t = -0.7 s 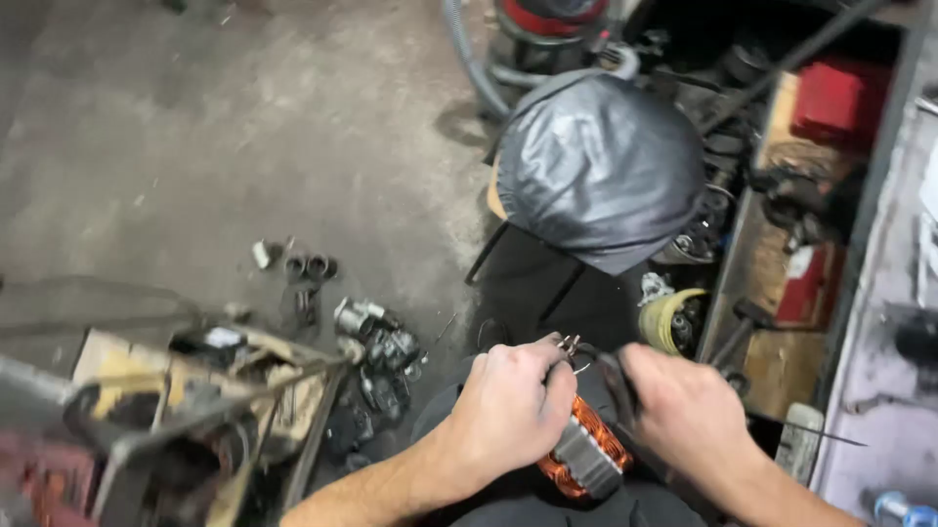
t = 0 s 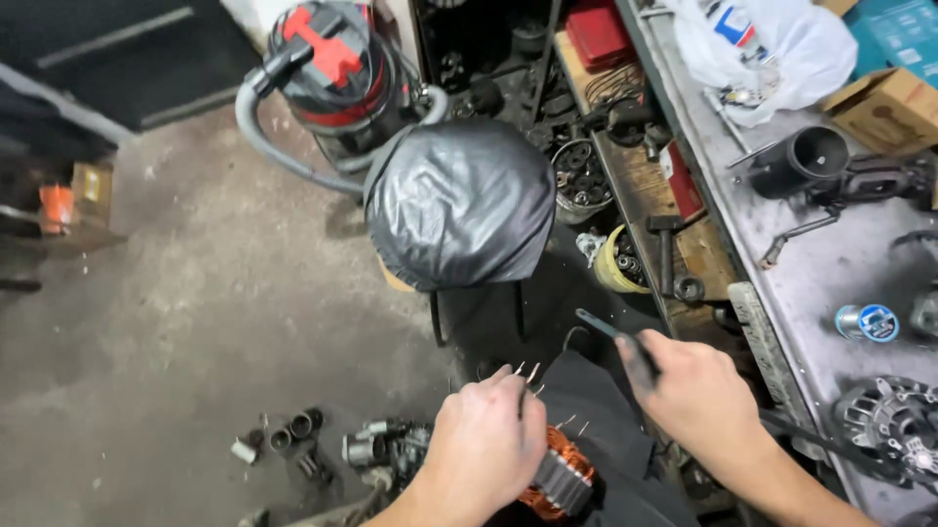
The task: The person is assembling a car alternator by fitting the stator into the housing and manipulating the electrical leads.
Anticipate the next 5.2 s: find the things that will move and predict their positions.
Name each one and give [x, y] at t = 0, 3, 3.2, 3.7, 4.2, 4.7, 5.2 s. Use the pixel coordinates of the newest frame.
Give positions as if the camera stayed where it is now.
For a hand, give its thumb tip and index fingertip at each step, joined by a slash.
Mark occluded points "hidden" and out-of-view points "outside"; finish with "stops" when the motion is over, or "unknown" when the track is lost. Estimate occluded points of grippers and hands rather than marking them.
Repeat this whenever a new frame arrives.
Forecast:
copper-wound alternator stator ring: [548, 471] outside outside outside outside outside outside
long blue-grey hacksaw blade: [740, 405] [864, 172] stops
left hand: [533, 398]/[521, 408] [813, 519]/outside outside outside outside [881, 511]/[889, 502] [835, 510]/[841, 500]
right hand: [620, 346]/[645, 354] outside/[615, 513] outside outside outside outside outside

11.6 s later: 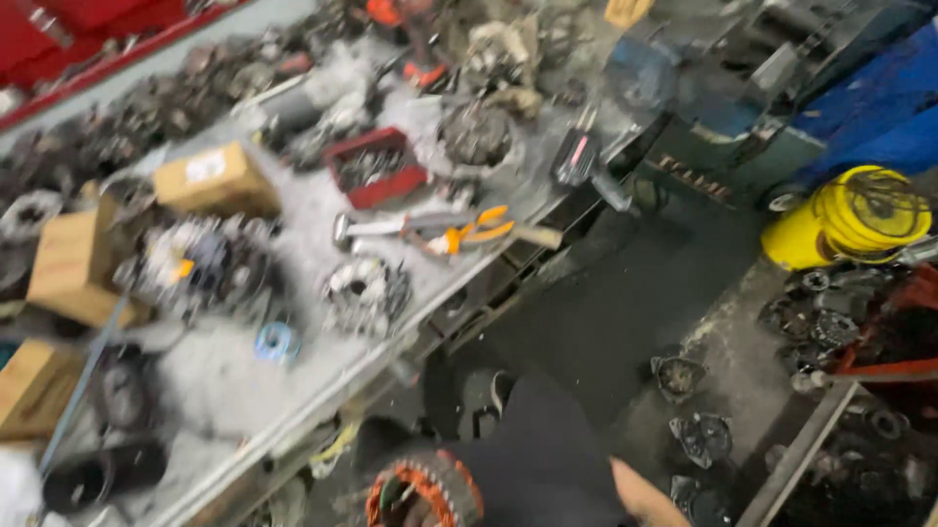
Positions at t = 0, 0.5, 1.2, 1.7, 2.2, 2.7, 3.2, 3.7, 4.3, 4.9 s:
copper-wound alternator stator ring: hidden hidden outside [494, 436] [506, 433] [537, 421] [540, 413] [521, 424] [508, 439] [522, 417]

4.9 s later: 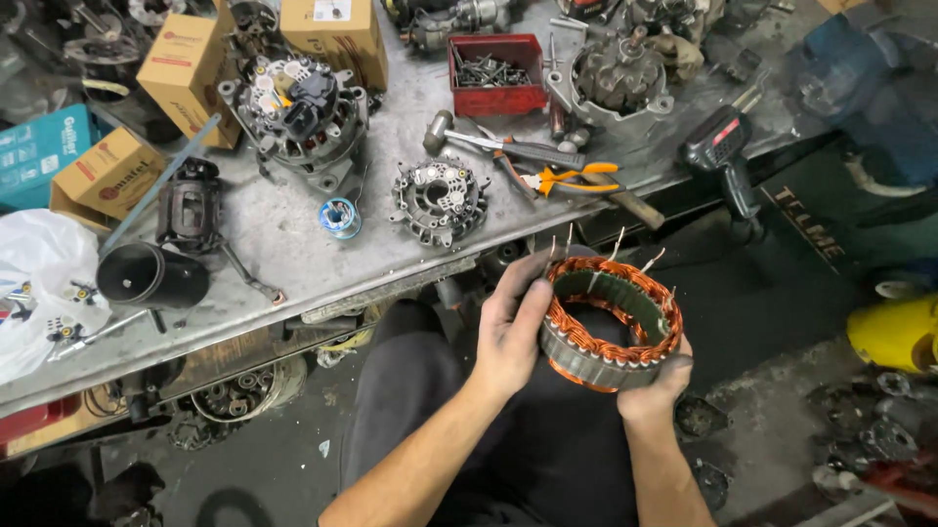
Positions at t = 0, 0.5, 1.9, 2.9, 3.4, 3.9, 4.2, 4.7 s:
copper-wound alternator stator ring: [610, 324] [620, 317] [597, 334] [607, 349] [540, 330] [572, 329] [619, 356] [586, 341]
left hand: [542, 286]/[553, 256] [570, 295]/[567, 261] [586, 296]/[588, 268] [594, 329]/[597, 305] [536, 345]/[503, 344] [564, 320]/[531, 277] [592, 343]/[601, 311] [565, 333]/[562, 317]
right hand: [689, 359]/[649, 299] [715, 338]/[664, 296] [677, 327]/[613, 298] [689, 322]/[624, 307] [530, 234]/[533, 223] [606, 384]/[614, 266] [671, 338]/[664, 314] [593, 411]/[610, 322]

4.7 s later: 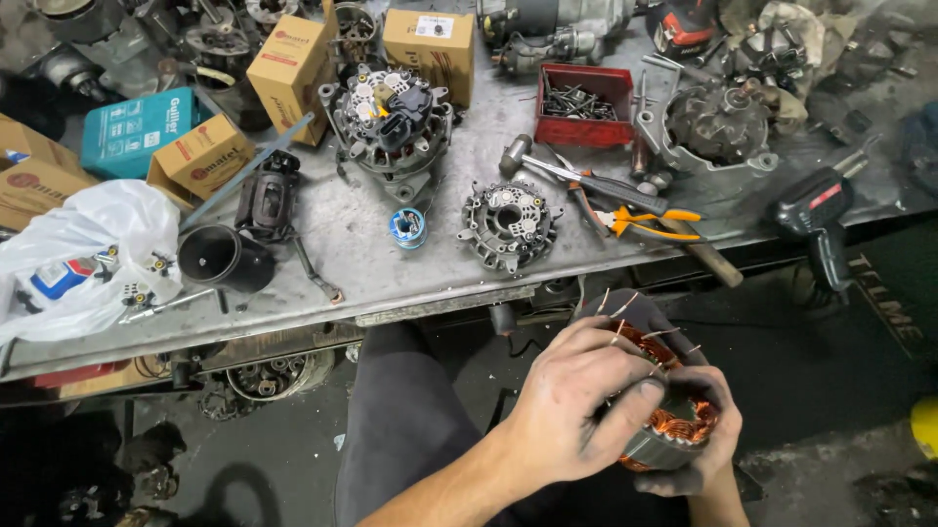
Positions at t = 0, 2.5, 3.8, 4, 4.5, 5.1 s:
copper-wound alternator stator ring: [660, 398] hidden [681, 417] [687, 418] [691, 423] [729, 437]
long blue-grey hacksaw blade: [246, 170] hidden [617, 349] [652, 377] [920, 433] [929, 472]
left hand: [653, 395]/[653, 378] [227, 129]/[219, 127] [674, 409]/[660, 355] [686, 425]/[679, 371] [712, 433]/[675, 401] [772, 445]/[780, 410]

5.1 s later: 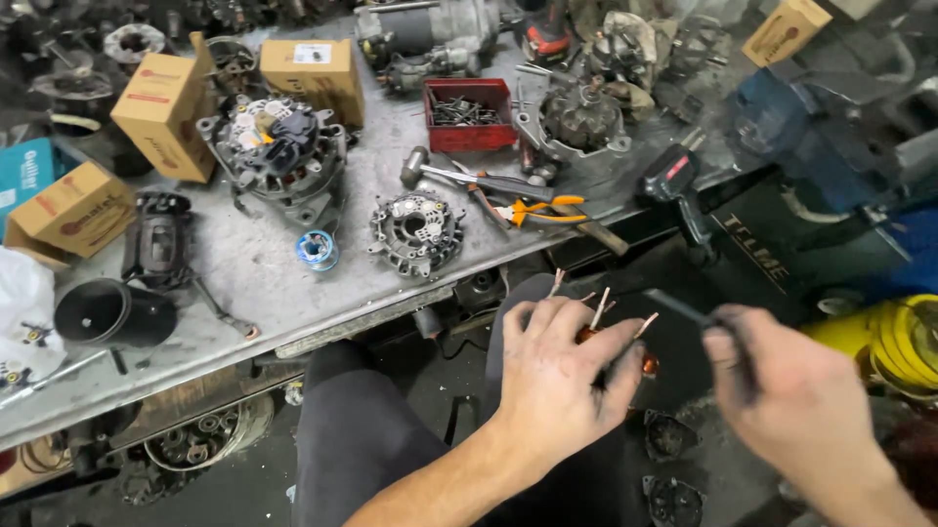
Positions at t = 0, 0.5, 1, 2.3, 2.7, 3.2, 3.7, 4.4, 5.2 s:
copper-wound alternator stator ring: [604, 363] [606, 365] [599, 379] [585, 374] [580, 354] [565, 355] [520, 372] [539, 395] [529, 390]
long blue-grey hacksaw blade: [762, 356] [767, 366] hidden hidden [725, 298] [701, 311] [695, 363] hidden hidden
left hand: [637, 360]/[636, 328] [647, 356]/[641, 336] [609, 348]/[616, 328] [577, 336]/[584, 315] [552, 318]/[563, 312] [531, 301]/[532, 284] [474, 341]/[497, 304] [532, 332]/[526, 316] [538, 336]/[542, 317]
right hand: [718, 331]/[730, 316] [694, 335]/[745, 368] [700, 293]/[743, 329] [654, 289]/[696, 319] [639, 286]/[687, 315] [642, 275]/[667, 283] [644, 343]/[650, 336] [587, 435]/[607, 385] [575, 430]/[599, 388]

